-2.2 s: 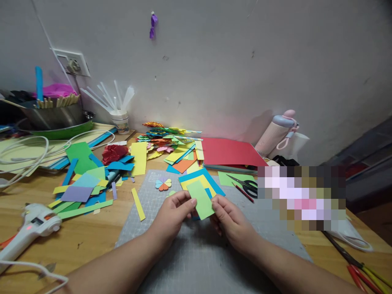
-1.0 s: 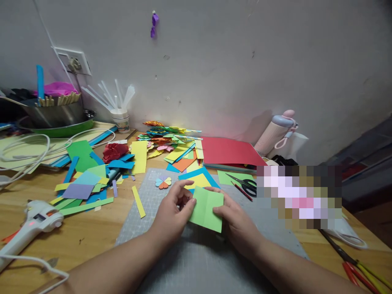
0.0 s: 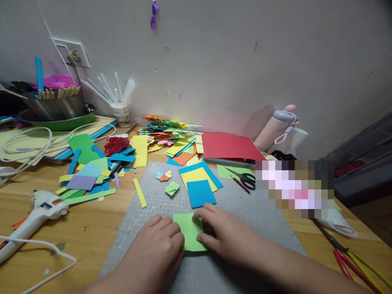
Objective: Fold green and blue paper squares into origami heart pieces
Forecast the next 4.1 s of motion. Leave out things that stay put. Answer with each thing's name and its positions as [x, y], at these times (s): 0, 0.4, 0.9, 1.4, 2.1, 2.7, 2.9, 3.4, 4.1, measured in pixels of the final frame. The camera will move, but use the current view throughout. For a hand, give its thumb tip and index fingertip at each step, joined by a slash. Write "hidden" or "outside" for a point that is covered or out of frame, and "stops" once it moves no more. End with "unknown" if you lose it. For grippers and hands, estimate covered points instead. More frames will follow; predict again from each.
light green origami paper square: [189, 232] [196, 252] [187, 224] [187, 229] [184, 222] stops
left hand: [180, 242]/[179, 254] [175, 231]/[179, 248] [158, 219]/[177, 214] [177, 234]/[174, 247] [181, 238]/[175, 245] [179, 228]/[169, 233] [178, 228]/[169, 233] [177, 227]/[168, 233] [177, 228]/[183, 231]
right hand: [202, 237]/[196, 225] [209, 229]/[185, 229] [205, 228]/[199, 236] [195, 245]/[203, 246] [197, 235]/[198, 240] [197, 225]/[203, 229] stops

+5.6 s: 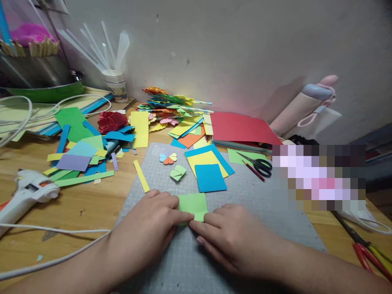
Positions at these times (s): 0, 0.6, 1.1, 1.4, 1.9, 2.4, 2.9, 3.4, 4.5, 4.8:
left hand: [181, 221]/[193, 227] [176, 219]/[198, 223] [185, 230]/[196, 223] [182, 234]/[185, 236] [188, 235]/[193, 231] [185, 244]/[197, 225] [199, 270]/[205, 228] [202, 264]/[204, 228] [191, 213]/[186, 214] [190, 212]/[187, 212]
right hand: [201, 242]/[195, 233] [217, 230]/[222, 247] [221, 252]/[205, 239] [221, 252]/[204, 235] [224, 249]/[203, 233] [217, 217]/[200, 215] [213, 213]/[200, 215] [218, 219]/[199, 221] [217, 224]/[197, 230] [215, 232]/[195, 228]

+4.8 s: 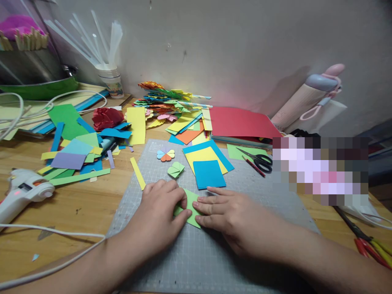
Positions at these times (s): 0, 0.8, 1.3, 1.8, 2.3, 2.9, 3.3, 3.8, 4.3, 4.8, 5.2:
light green origami paper square: [189, 207] [186, 205] [187, 206] [183, 206] [185, 205] [185, 204] [189, 207] [190, 209] [195, 211] [189, 196] [185, 210]
left hand: [188, 210]/[185, 209] [176, 204]/[173, 205] [185, 210]/[178, 213] [164, 200]/[164, 205] [178, 205]/[174, 205] [177, 206]/[173, 206] [178, 206]/[172, 206] [180, 208]/[176, 212] [186, 211]/[187, 216] [193, 211]/[190, 200] [180, 207]/[169, 212]
right hand: [212, 230]/[193, 226] [200, 222]/[184, 216] [199, 220]/[185, 219] [202, 219]/[185, 219] [200, 227]/[183, 222] [195, 243]/[190, 239] [208, 256]/[188, 234] [215, 248]/[211, 252] [202, 218]/[197, 217] [204, 227]/[194, 217] [200, 237]/[191, 241]

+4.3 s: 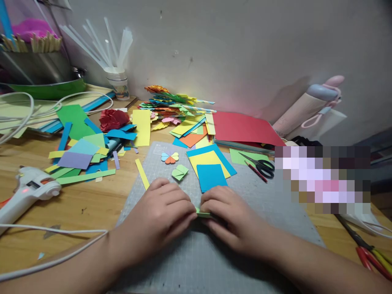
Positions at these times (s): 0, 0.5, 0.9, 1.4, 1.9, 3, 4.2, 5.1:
light green origami paper square: [201, 213] [195, 198] [190, 213] [196, 210] [193, 209] [191, 209] [193, 208] [197, 208]
left hand: [192, 213]/[193, 218] [200, 213]/[195, 203] [185, 209]/[173, 214] [192, 232]/[188, 239] [196, 241]/[193, 245] [190, 259]/[198, 231] [192, 253]/[200, 229] [187, 244]/[200, 226]
right hand: [207, 221]/[203, 220] [209, 230]/[201, 219] [205, 239]/[196, 243] [210, 230]/[204, 234] [205, 214]/[208, 218] [204, 210]/[205, 214] [205, 209]/[208, 214] [208, 234]/[210, 242]

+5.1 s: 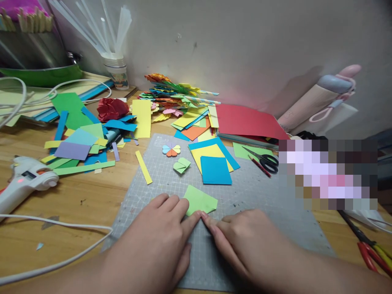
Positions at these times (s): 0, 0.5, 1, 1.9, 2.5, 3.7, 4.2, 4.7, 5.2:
left hand: [189, 237]/[203, 219] [184, 236]/[202, 220] [196, 231]/[206, 223] [191, 246]/[194, 245] [204, 210]/[196, 219] [195, 226]/[191, 237] [192, 227]/[188, 241] [194, 208]/[186, 212] [193, 206]/[186, 206]
right hand: [211, 228]/[212, 235] [222, 207]/[244, 234] [232, 234]/[221, 231] [227, 216]/[229, 224] [219, 210]/[215, 208] unknown

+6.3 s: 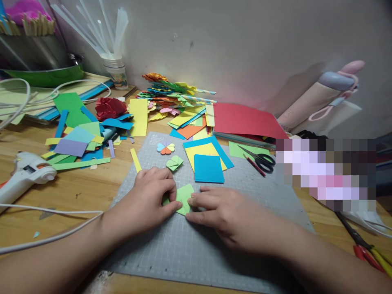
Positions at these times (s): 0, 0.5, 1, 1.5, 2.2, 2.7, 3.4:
left hand: [179, 202]/[172, 202] [178, 202]/[172, 202] [178, 203]/[173, 203] [170, 202]/[166, 202] [178, 207]/[178, 215] [184, 213]/[188, 216] [180, 218]/[185, 220]
right hand: [206, 222]/[186, 222] [197, 227]/[181, 217] [195, 231]/[183, 217] [200, 229]/[185, 222] [195, 208]/[182, 200] [193, 201]/[194, 204] [195, 201]/[196, 204]

